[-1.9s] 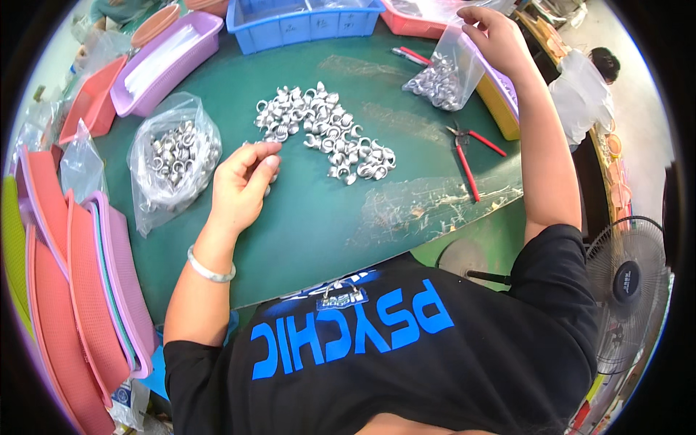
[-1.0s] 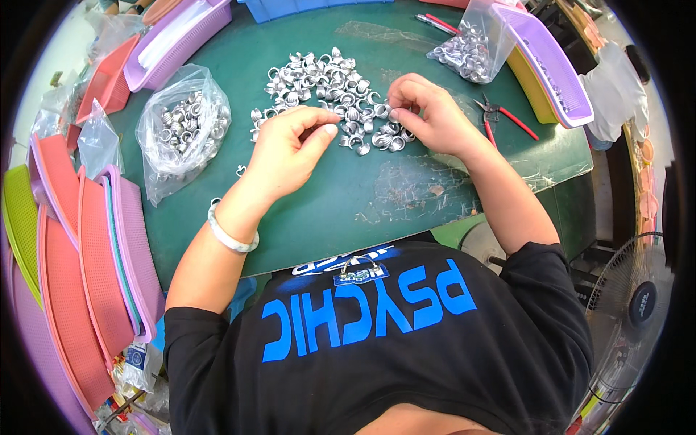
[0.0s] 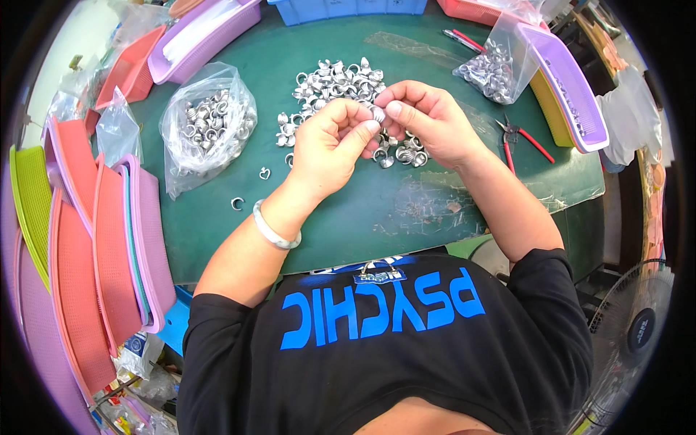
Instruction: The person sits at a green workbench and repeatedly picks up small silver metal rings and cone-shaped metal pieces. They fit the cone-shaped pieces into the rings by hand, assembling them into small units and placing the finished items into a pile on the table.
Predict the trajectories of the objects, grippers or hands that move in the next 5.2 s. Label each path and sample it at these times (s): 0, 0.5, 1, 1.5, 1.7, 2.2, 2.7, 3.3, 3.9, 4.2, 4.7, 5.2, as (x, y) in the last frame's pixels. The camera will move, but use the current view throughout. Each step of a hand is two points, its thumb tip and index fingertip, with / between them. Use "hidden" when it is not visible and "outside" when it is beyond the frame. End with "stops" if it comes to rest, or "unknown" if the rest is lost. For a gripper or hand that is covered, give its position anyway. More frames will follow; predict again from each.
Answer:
ribbed silver ring: (377, 113) (376, 115) (374, 115) (385, 113) (418, 94) (403, 120) (378, 121) (377, 121) (509, 29) hidden hidden hidden
ribbed silver ring: (386, 161) (386, 161) (386, 161) (386, 161) (386, 160) hidden hidden hidden (367, 122) (363, 120) (358, 114) (355, 109)
left hand: (372, 125)/(373, 120) (373, 121)/(375, 115) (366, 119)/(377, 105) (372, 120)/(379, 111) (386, 160)/(389, 140) (381, 151)/(381, 147) (360, 116)/(370, 120) (362, 119)/(375, 122) (349, 118)/(364, 111) (352, 121)/(369, 111) (349, 118)/(363, 105) (347, 109)/(358, 99)
right hand: (388, 108)/(377, 107) (389, 127)/(380, 95) (394, 126)/(388, 99) (389, 125)/(382, 106) (422, 98)/(409, 77) (402, 120)/(392, 112) (390, 129)/(382, 117) (390, 125)/(383, 117) (507, 35)/(502, 16) (528, 27)/(530, 19) (528, 16)/outside (371, 117)/(356, 99)

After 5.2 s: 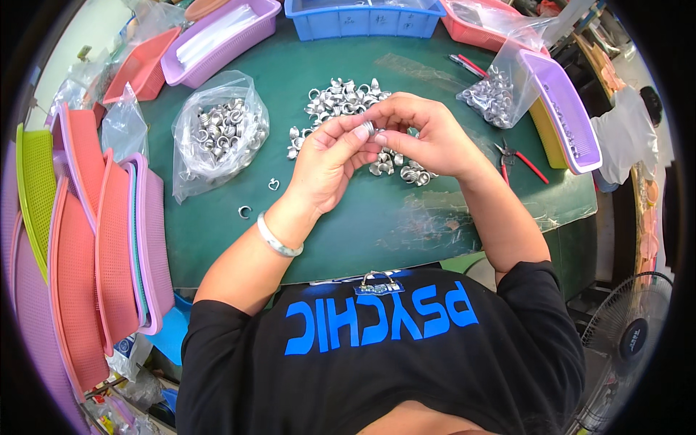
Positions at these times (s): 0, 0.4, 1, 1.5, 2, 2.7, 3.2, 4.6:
ribbed silver ring: (368, 128) (372, 132) (378, 133) (370, 131) (351, 133) hidden hidden hidden
ribbed silver ring: hidden hidden hidden hidden (395, 133) (377, 139) (373, 133) (381, 131)
left hand: (360, 128)/(370, 119) (361, 132)/(372, 128) (371, 139)/(374, 130) (367, 135)/(375, 122) (354, 131)/(362, 116) (364, 140)/(373, 141) (361, 131)/(371, 137) (370, 140)/(378, 132)
right hand: (381, 137)/(368, 119) (380, 142)/(372, 125) (387, 144)/(381, 104) (393, 136)/(382, 103) (407, 127)/(395, 122) (385, 150)/(378, 134) (385, 139)/(374, 131) (386, 142)/(381, 126)

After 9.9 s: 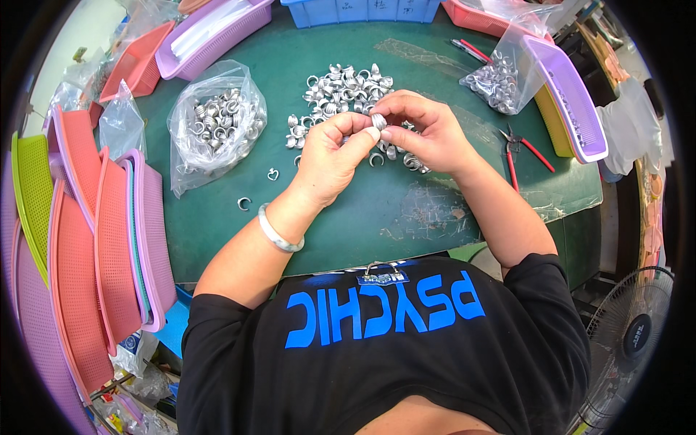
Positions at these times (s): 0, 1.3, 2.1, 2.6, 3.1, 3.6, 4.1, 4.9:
ribbed silver ring: (378, 122) (378, 121) (380, 125) (288, 92) hidden hidden hidden hidden
ribbed silver ring: hidden hidden hidden (383, 142) (375, 131) (364, 124) (372, 127) (375, 125)
left hand: (376, 130)/(379, 128) (373, 131)/(379, 131) (378, 132)/(379, 121) (278, 83)/(292, 70) (339, 110)/(341, 108) (369, 121)/(378, 128) (369, 128)/(374, 136) (377, 137)/(377, 126)
right hand: (383, 133)/(375, 115) (382, 133)/(377, 117) (386, 132)/(378, 111) (388, 149)/(380, 136) (386, 138)/(379, 127) (382, 135)/(374, 111) (381, 138)/(371, 116) (385, 134)/(376, 115)

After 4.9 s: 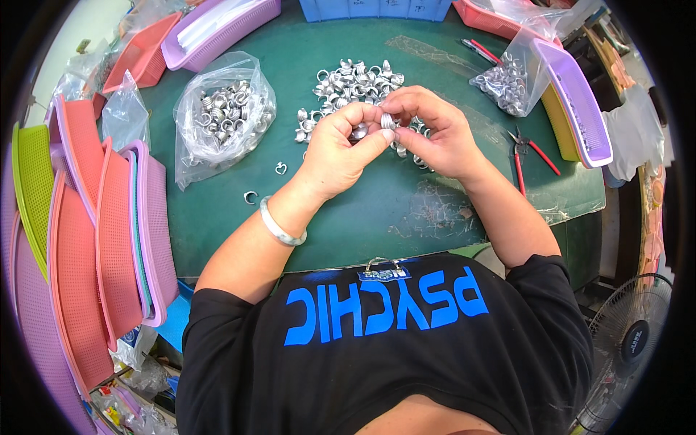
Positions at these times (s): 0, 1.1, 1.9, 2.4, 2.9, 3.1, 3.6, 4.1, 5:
ribbed silver ring: (387, 122) (387, 121) (358, 128) (344, 136) hidden hidden hidden hidden hidden
left hand: (389, 134)/(389, 123) (391, 134)/(390, 123) (360, 122)/(372, 110) (357, 111)/(363, 107) (360, 113)/(363, 109) (364, 123)/(362, 112) (362, 129)/(361, 122) (362, 118)/(363, 113) (377, 121)/(377, 125)
right hand: (397, 132)/(389, 111) (401, 125)/(394, 108) (402, 141)/(398, 132) (394, 133)/(392, 123) (376, 125)/(375, 117) (379, 123)/(377, 115) (383, 127)/(373, 120) (382, 125)/(382, 119) (384, 136)/(373, 115)

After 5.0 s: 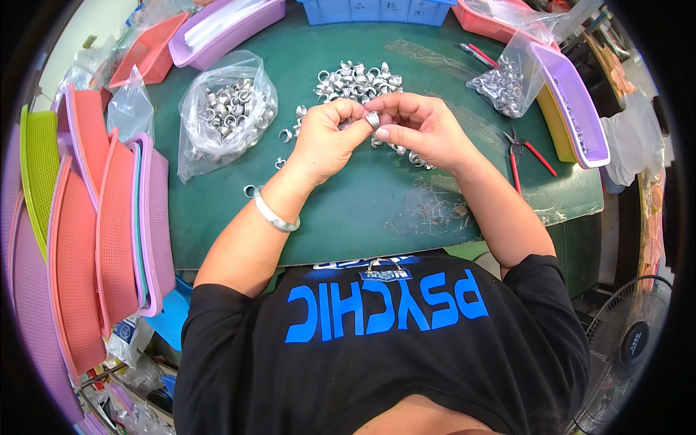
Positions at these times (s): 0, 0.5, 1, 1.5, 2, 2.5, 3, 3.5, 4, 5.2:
ribbed silver ring: hidden hidden hidden hidden hidden hidden (380, 124) (384, 115) (387, 112) (383, 118)
left hand: (373, 119)/(374, 123) (375, 125)/(378, 129) (381, 126)/(380, 126) (380, 126)/(383, 117) (370, 122)/(369, 99) (357, 109)/(359, 116) (367, 122)/(368, 126) (378, 122)/(379, 122) (379, 123)/(381, 118) (379, 124)/(384, 113)
right hand: (380, 132)/(369, 113) (389, 132)/(379, 111) (389, 130)/(381, 88) (391, 132)/(381, 91) (398, 119)/(388, 92) (386, 144)/(381, 126) (390, 137)/(382, 117) (391, 122)/(382, 108) (390, 124)/(383, 98) (394, 127)/(385, 89)

